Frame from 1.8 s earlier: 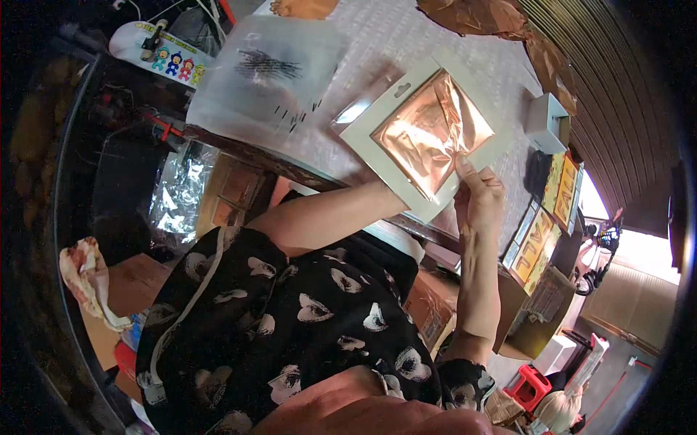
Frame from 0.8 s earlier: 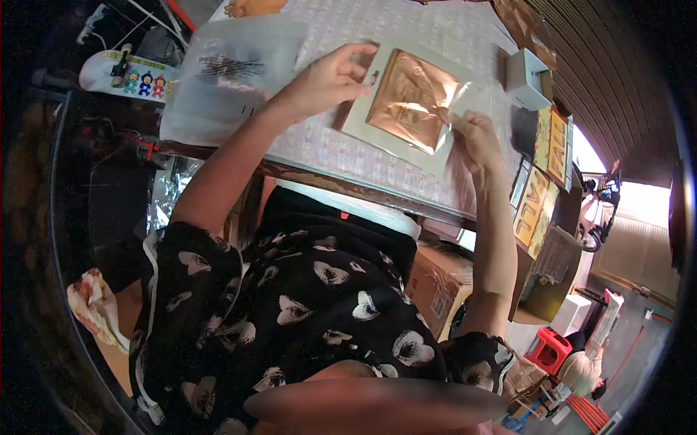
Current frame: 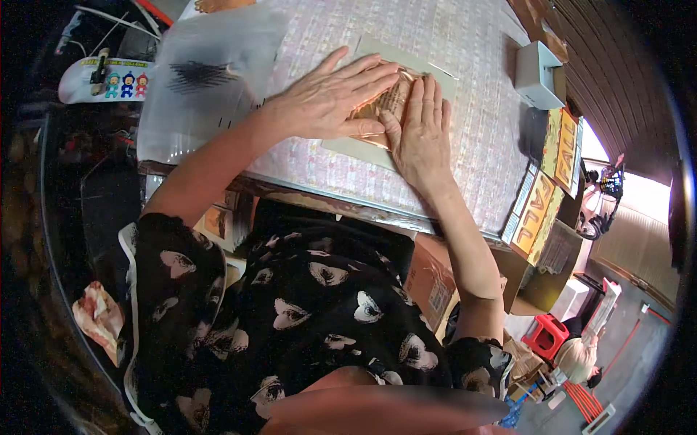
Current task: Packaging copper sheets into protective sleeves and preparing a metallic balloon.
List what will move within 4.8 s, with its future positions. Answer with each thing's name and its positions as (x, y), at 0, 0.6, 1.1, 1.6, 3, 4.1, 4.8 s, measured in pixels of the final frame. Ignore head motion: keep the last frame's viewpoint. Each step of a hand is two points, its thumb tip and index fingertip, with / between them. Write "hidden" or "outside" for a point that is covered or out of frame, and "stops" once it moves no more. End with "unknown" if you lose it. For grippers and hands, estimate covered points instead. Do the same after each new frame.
copper foil balloon on card in clear sleeve: (390, 107) (390, 106) (388, 109) (386, 109) (373, 88) (379, 86) (378, 85)
thin clear plastic straw: hidden hidden hidden hidden hidden (441, 131) (443, 116)
left hand: (380, 128)/(396, 74) (379, 116)/(395, 75) (392, 62)/(393, 54) (394, 66)/(401, 57) (378, 84)/(405, 49) (396, 138)/(404, 102) (393, 108)/(397, 95)

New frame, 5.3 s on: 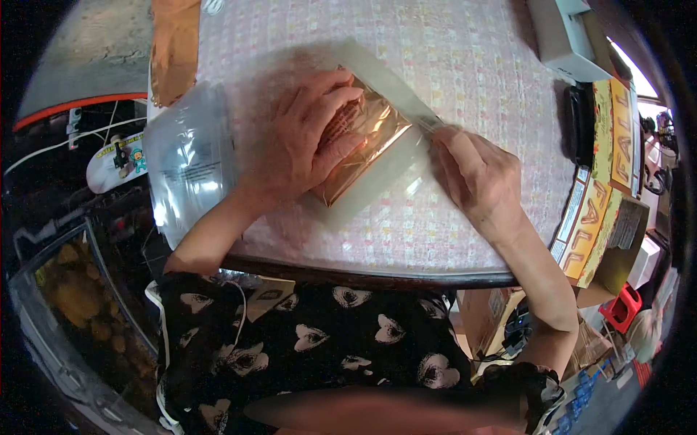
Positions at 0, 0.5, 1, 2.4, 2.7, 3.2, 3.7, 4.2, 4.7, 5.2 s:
thin clear plastic straw: (425, 125) (419, 129) (420, 130) (421, 112) (417, 112) (421, 110) (422, 110) (421, 109) (420, 111) (405, 150)
left hand: (354, 133)/(355, 91) (338, 77)/(348, 65) (350, 76)/(354, 69) (365, 174)/(373, 102) (365, 176)/(377, 102) (365, 175)/(377, 100) (367, 177)/(375, 103) (366, 176)/(373, 101) (363, 171)/(377, 99) (370, 158)/(377, 99)
right hand: (441, 150)/(441, 135) (445, 156)/(440, 129) (445, 157)/(442, 134) (435, 134)/(434, 114) (435, 137)/(430, 112) (447, 132)/(443, 116) (441, 130)/(438, 111) (440, 130)/(436, 113) (442, 126)/(436, 107) (442, 159)/(433, 145)

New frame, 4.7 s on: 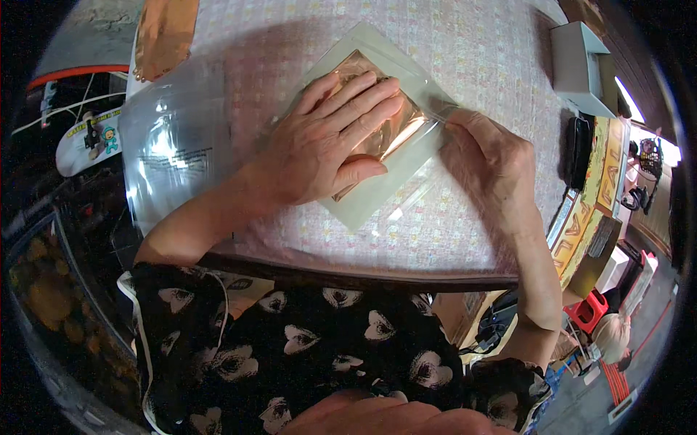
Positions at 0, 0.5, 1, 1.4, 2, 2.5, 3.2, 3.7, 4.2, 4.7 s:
copper foil balloon on card in clear sleeve: (357, 125) (354, 126) (349, 125) (347, 126) (376, 122) (382, 119) (386, 121) (380, 120) stops
thin clear plastic straw: (438, 119) (423, 157) (404, 148) (396, 143) (485, 150) (461, 162) (428, 183) (435, 174) (425, 180) (419, 187)
left hand: (370, 172)/(398, 101) (379, 159)/(398, 100) (388, 127)/(402, 93) (347, 80)/(361, 58) (396, 116)/(415, 81) (414, 112)/(424, 81) (415, 107)/(424, 79) (413, 113)/(422, 75) (412, 118)/(426, 77) (432, 121)/(436, 77)
right hand: (457, 136)/(455, 118) (456, 170)/(454, 157) (424, 150)/(426, 140) (427, 147)/(430, 140) (505, 175)/(502, 171) (480, 185)/(482, 177) (454, 197)/(453, 188) (457, 196)/(457, 186) (454, 199)/(455, 187) (443, 210)/(446, 194)

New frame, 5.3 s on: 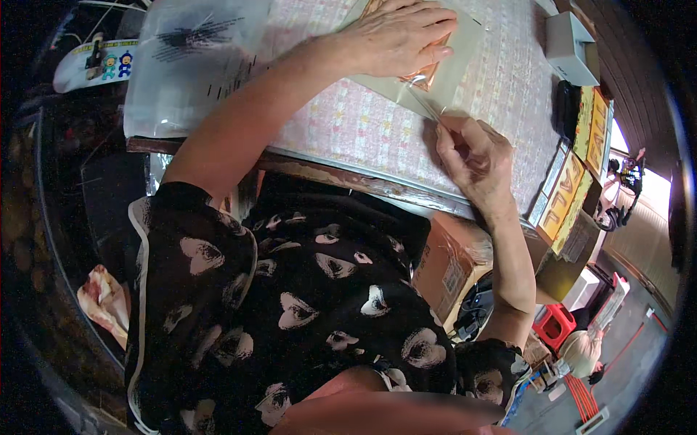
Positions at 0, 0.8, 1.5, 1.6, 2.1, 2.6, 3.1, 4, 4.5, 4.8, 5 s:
left hand: (446, 52)/(451, 22) (448, 55)/(452, 19) (449, 70)/(451, 17) (448, 69)/(451, 17) (446, 70)/(451, 19) (447, 68)/(452, 19) (448, 54)/(456, 15) (435, 35)/outside (406, 74)/(432, 9) (398, 68)/(434, 7) (412, 54)/(438, 18)
right hand: (443, 131)/(445, 123) (438, 124)/(441, 119) (440, 130)/(441, 124) (457, 141)/(455, 136) (462, 122)/(450, 90) (443, 120)/(426, 86) (445, 79)/(447, 65) (425, 84)/(444, 28) (421, 90)/(441, 26) (421, 93)/(441, 27) (426, 85)/(442, 26)

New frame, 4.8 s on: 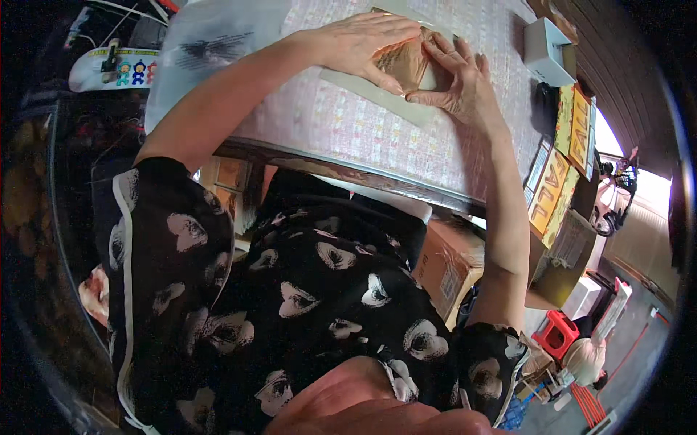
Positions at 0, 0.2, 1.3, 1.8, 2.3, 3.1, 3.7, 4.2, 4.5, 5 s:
copper foil balloon on card in clear sleeve: (390, 61) (397, 57) (401, 55) (402, 59) (401, 61) (401, 64) stops
thin clear plastic straw: hidden hidden (479, 131) (478, 119) (452, 108) (422, 113) (416, 112) stops
left hand: (391, 80)/(420, 25) (402, 67)/(425, 35) (387, 46)/(403, 27) (424, 61)/(432, 48) (426, 59)/(430, 45) (428, 69)/(432, 54) (424, 71)/(432, 53) (419, 65)/(434, 50) (420, 64)/(435, 50) (413, 87)/(435, 47)
right hand: (411, 102)/(427, 43) (416, 95)/(429, 42) (496, 145)/(499, 138) (490, 138)/(494, 131) (467, 129)/(471, 123) (436, 133)/(439, 127) (423, 134)/(429, 129) (429, 139)/(432, 137) (424, 134)/(427, 135) (418, 134)/(423, 134)

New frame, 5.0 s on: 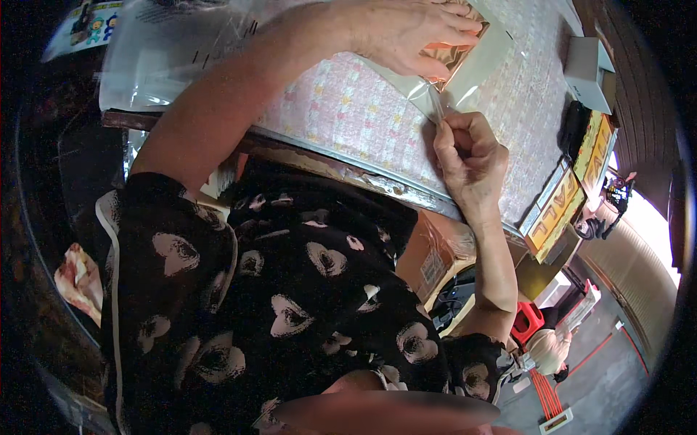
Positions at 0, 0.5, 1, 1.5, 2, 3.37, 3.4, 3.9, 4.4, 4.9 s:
right hand: (436, 127)/(441, 127) (445, 130)/(446, 131) (440, 124)/(442, 124) (446, 131)/(447, 129) (447, 131)/(448, 130) (454, 130)/(453, 132) (454, 130)/(453, 132) (452, 130)/(452, 130) (453, 128)/(454, 132) (444, 130)/(446, 132)

